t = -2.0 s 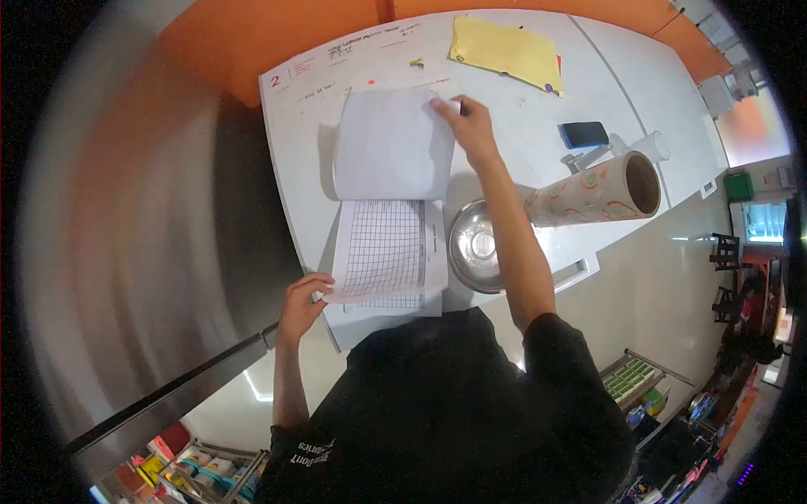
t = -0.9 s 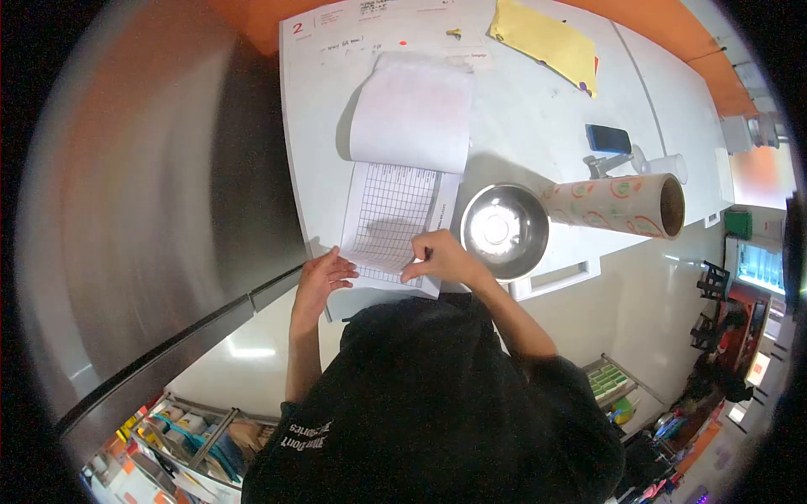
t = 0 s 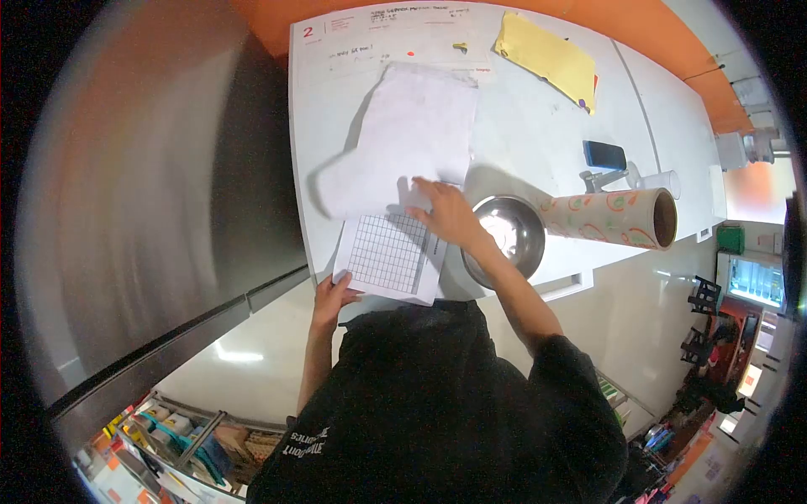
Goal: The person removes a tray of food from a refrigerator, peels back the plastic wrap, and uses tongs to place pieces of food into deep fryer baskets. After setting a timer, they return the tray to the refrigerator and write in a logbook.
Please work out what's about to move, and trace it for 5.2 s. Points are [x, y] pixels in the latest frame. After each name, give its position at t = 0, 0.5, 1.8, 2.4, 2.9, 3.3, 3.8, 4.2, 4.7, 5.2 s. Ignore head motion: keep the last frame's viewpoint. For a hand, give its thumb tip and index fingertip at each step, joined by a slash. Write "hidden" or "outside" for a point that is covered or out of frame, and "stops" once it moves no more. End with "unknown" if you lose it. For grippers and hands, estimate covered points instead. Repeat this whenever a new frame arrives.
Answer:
white paper logbook: [398, 208] [397, 202] [398, 246] [574, 396] [632, 393] [672, 378] [683, 378] [687, 377] [705, 369] [710, 365]
left hand: [347, 274]/[352, 272] [322, 262]/[344, 263] [278, 276]/[250, 234] [525, 381]/[528, 342] [643, 364]/[642, 339] [680, 362]/[680, 347] [692, 366]/[693, 360] [704, 373]/[702, 370] [716, 364]/[715, 359] [714, 359]/[714, 353]
right hand: [413, 210]/[420, 184] [449, 154]/[466, 131] [258, 340]/[252, 262] [608, 423]/[621, 400] [653, 401]/[652, 397] [682, 380]/[677, 384] [675, 394]/[673, 399] [674, 388]/[671, 386] [703, 377]/[699, 374] [711, 373]/[707, 374]

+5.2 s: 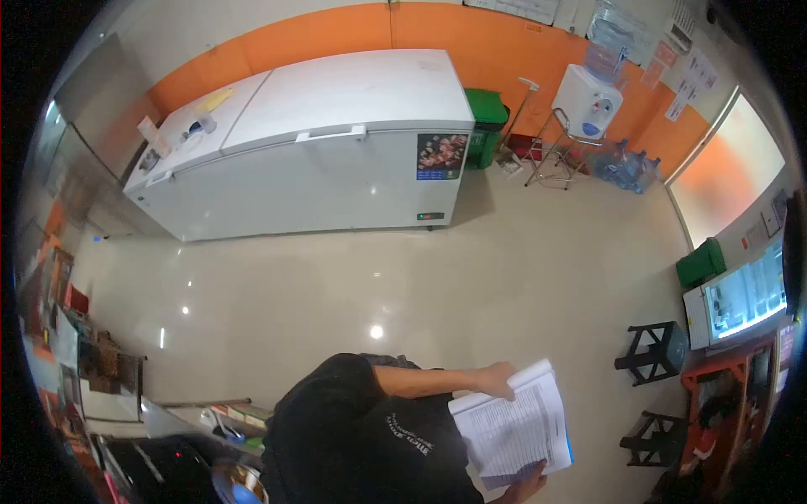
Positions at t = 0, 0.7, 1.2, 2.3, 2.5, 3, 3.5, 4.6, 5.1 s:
white paper logbook: [512, 426] [618, 487] [593, 486] [233, 255] [204, 247] [161, 174] [150, 161] [163, 150] [182, 151]
round white plastic lid: [192, 139] [192, 139] [192, 139] [192, 139] [192, 139] [192, 139] [192, 139] [212, 132] [225, 133]
left hand: [510, 400]/[515, 387] [629, 487]/[631, 481] [604, 482]/[607, 468] [213, 273]/[212, 277] [187, 262]/[188, 266] [141, 190]/[140, 194] [133, 171]/[131, 176] [154, 153]/[156, 155] [176, 147]/[175, 148]
right hand: [541, 461]/[530, 463] [653, 489]/[664, 482] [621, 471]/[624, 460] [252, 180]/[254, 179] [226, 180]/[228, 180] [205, 145]/[207, 145] [201, 127]/[213, 118] [216, 125]/[220, 126] [221, 128]/[224, 129]

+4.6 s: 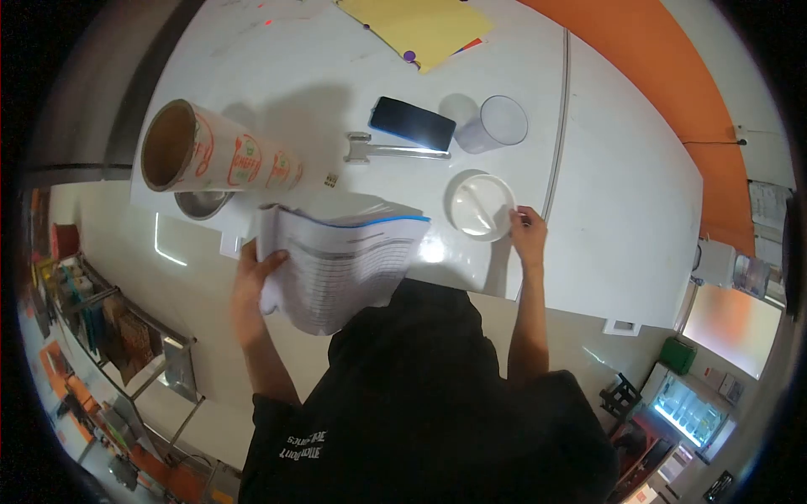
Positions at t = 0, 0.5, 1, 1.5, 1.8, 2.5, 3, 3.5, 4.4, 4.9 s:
white paper logbook: [340, 267] [390, 241] [411, 212] [423, 221] [423, 221] [423, 221] [424, 211] [421, 216] stops
round white plastic lid: [482, 205] [529, 253] [417, 396] [394, 463] [408, 484] hidden hidden hidden hidden hidden
black pen: hidden hidden hidden hidden hidden hidden hidden outside [486, 188] [451, 274]
left hand: [280, 252]/[275, 237] [345, 199]/[332, 186] [350, 196]/[328, 188] [349, 243]/[340, 223] [334, 252]/[325, 226] [326, 233]/[317, 222] [359, 222]/[335, 200] [356, 222]/[336, 205] [448, 214]/[451, 197] [445, 281]/[445, 278]
right hand: [512, 212]/[514, 211] [549, 277]/[549, 276] [407, 410]/[405, 407] [383, 465]/[384, 463] [383, 441]/[381, 439] [468, 345]/[459, 345] [548, 86]/[547, 86] [464, 2]/[459, 1] [498, 235]/[494, 219] [455, 274]/[454, 257]

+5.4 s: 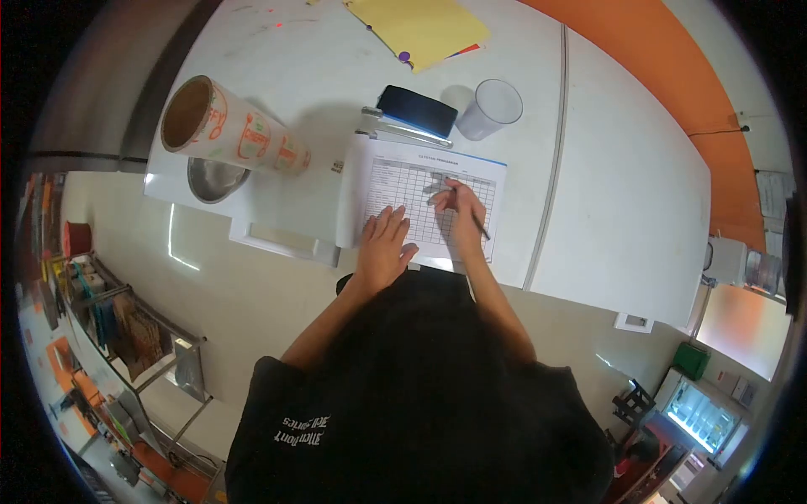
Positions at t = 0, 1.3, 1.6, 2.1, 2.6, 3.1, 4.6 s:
black pen: [473, 215] [472, 179] stops
left hand: [413, 245]/[407, 222] [451, 224]/[436, 192] [451, 223]/[434, 192] [447, 225]/[435, 191] [444, 224]/[434, 192] unknown
right hand: [467, 186]/[445, 188] [446, 176]/[447, 170] [445, 176]/[445, 167] [446, 176]/[446, 171] [445, 177]/[446, 172] stops

